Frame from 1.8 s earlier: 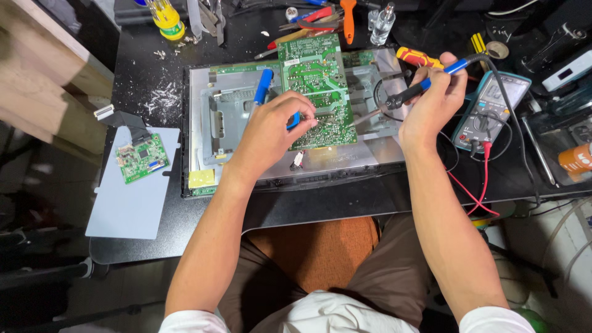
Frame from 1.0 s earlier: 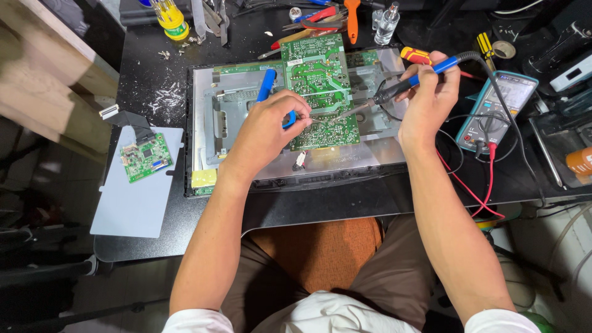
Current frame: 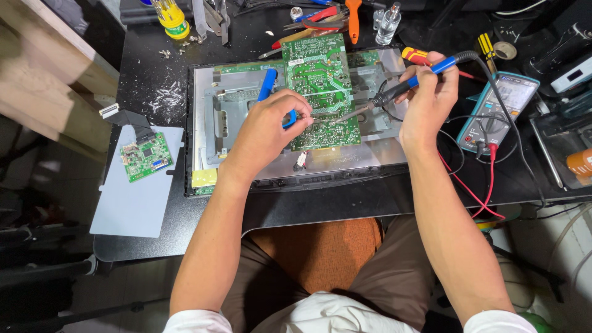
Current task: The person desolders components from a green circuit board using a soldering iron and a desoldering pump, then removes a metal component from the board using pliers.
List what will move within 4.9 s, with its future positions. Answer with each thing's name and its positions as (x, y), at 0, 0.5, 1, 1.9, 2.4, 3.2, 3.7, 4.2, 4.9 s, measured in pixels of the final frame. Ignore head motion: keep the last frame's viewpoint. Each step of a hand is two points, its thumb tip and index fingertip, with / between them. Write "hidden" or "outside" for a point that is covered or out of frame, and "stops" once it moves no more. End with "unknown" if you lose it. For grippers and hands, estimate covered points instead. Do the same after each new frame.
blue solder wire spool: (290, 118) (289, 120) (292, 125) (293, 125) (293, 126) (294, 127) (295, 128) (288, 118) (239, 102)
left hand: (312, 123)/(303, 116) (311, 123)/(303, 116) (314, 132)/(307, 124) (316, 132)/(310, 123) (315, 132)/(309, 126) (316, 134)/(310, 124) (317, 133)/(311, 125) (311, 122)/(303, 116) (242, 113)/(239, 85)

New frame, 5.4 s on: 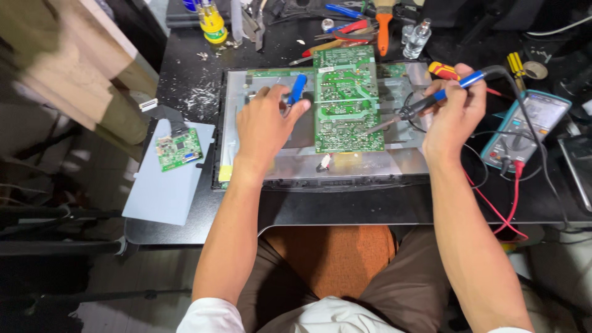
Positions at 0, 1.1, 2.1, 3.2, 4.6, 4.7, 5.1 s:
blue and silver desoldering pump: (291, 103) (297, 94) (308, 108) (306, 109) (307, 112) (308, 111) (315, 111)
left hand: (306, 106)/(287, 92) (283, 77)/(297, 71) (302, 92)/(305, 98) (297, 93)/(303, 98) (299, 97)/(304, 102) (301, 98)/(307, 103) (324, 106)/(325, 105)
right hand: (453, 82)/(457, 67) (451, 85)/(456, 70) (451, 85)/(456, 73) (450, 86)/(457, 77) (451, 94)/(463, 89) (450, 95)/(462, 91) (457, 92)/(468, 89)

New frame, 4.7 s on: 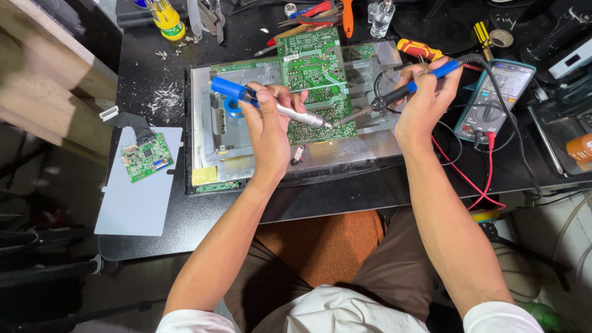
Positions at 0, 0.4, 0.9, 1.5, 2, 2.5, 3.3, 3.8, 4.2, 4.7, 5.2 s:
blue and black soldering iron: (400, 93) (403, 92) (415, 86) (410, 74) (410, 74) (413, 95) (403, 100) (403, 102) (403, 102) (403, 103) (405, 119)
blue and silver desoldering pump: (272, 105) (279, 105) (250, 94) (126, 94) (111, 102) (225, 89) (268, 97) stops
left hand: (263, 92)/(271, 96) (287, 99)/(289, 97) (213, 81)/(241, 79) (71, 88)/(127, 89) (93, 93)/(109, 95) (214, 73)/(215, 69) (263, 85)/(265, 82) (260, 86)/(263, 81) (260, 85)/(263, 78) (259, 85)/(261, 80) (258, 86)/(261, 83)
right hand: (422, 72)/(434, 67) (429, 68)/(440, 64) (444, 69)/(453, 65) (441, 63)/(449, 56) (446, 64)/(450, 53) (434, 73)/(448, 62) (425, 74)/(441, 69) (425, 79)/(440, 75) (425, 81)/(440, 74) (427, 79)/(444, 73) (430, 101)/(448, 101)

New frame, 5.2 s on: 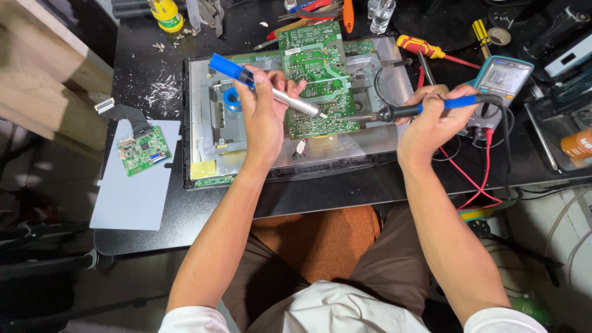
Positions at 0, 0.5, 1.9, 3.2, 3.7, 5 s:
blue and black soldering iron: (407, 110) (404, 113) (407, 114) (441, 64) (425, 87) (404, 92)
blue and silver desoldering pump: (268, 90) (270, 89) (298, 89) (111, 65) (220, 41) (276, 69)
left hand: (260, 75)/(262, 71) (261, 74)/(263, 69) (310, 86)/(310, 84) (96, 54)/(113, 57) (212, 23)/(214, 15) (266, 47)/(273, 50)
right hand: (433, 92)/(451, 92) (429, 100)/(449, 98) (431, 97)/(450, 98) (475, 57)/(459, 66) (452, 68)/(464, 67) (427, 69)/(439, 72)

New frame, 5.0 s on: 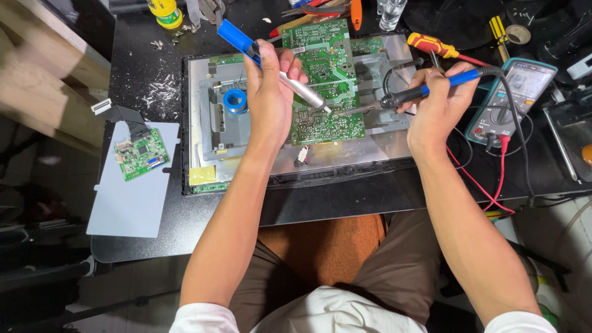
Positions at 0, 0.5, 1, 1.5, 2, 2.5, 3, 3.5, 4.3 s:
blue and black soldering iron: (411, 94) (411, 94) (410, 94) (410, 95) (409, 96) (409, 95) (409, 97) (413, 97) (439, 89)
blue and silver desoldering pump: (276, 71) (273, 75) (271, 78) (267, 96) (271, 99) (276, 101) (303, 98) (237, 57) (99, 59)
left hand: (265, 48)/(273, 51) (260, 51)/(268, 54) (258, 58)/(267, 60) (253, 83)/(260, 78) (261, 85)/(270, 85) (273, 89)/(277, 90) (323, 97)/(318, 93) (174, 47)/(238, 51) (91, 49)/(111, 54)
right hand: (435, 71)/(448, 74) (433, 72)/(447, 74) (433, 74)/(447, 74) (432, 74)/(446, 75) (432, 75)/(446, 77) (433, 75)/(447, 76) (432, 78)/(447, 76) (437, 77)/(453, 77) (464, 73)/(469, 78)

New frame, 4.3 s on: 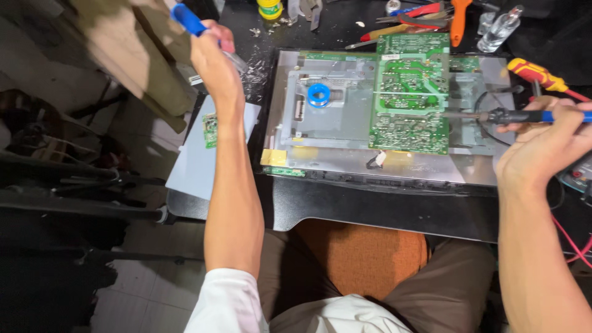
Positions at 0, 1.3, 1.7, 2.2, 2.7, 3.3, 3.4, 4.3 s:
blue and black soldering iron: (525, 117) (495, 128) (494, 130) (494, 130) (494, 131) (495, 131) (494, 132) (511, 127)
blue and silver desoldering pump: (209, 38) (359, 80) (360, 81) (366, 84) (371, 85) (416, 97) (394, 84) (206, 55)
left hand: (206, 28)/(219, 35) (363, 67)/(367, 70) (359, 67)/(365, 70) (369, 71)/(372, 76) (375, 74)/(378, 79) (437, 104)/(432, 99) (413, 86)/(416, 89) (182, 40)/(206, 45)
right hand: (562, 104)/(565, 110) (530, 113)/(547, 120) (528, 116)/(546, 122) (529, 116)/(546, 124) (528, 119)/(548, 123) (530, 118)/(547, 127) (530, 119)/(552, 123) (554, 120)/(567, 128)

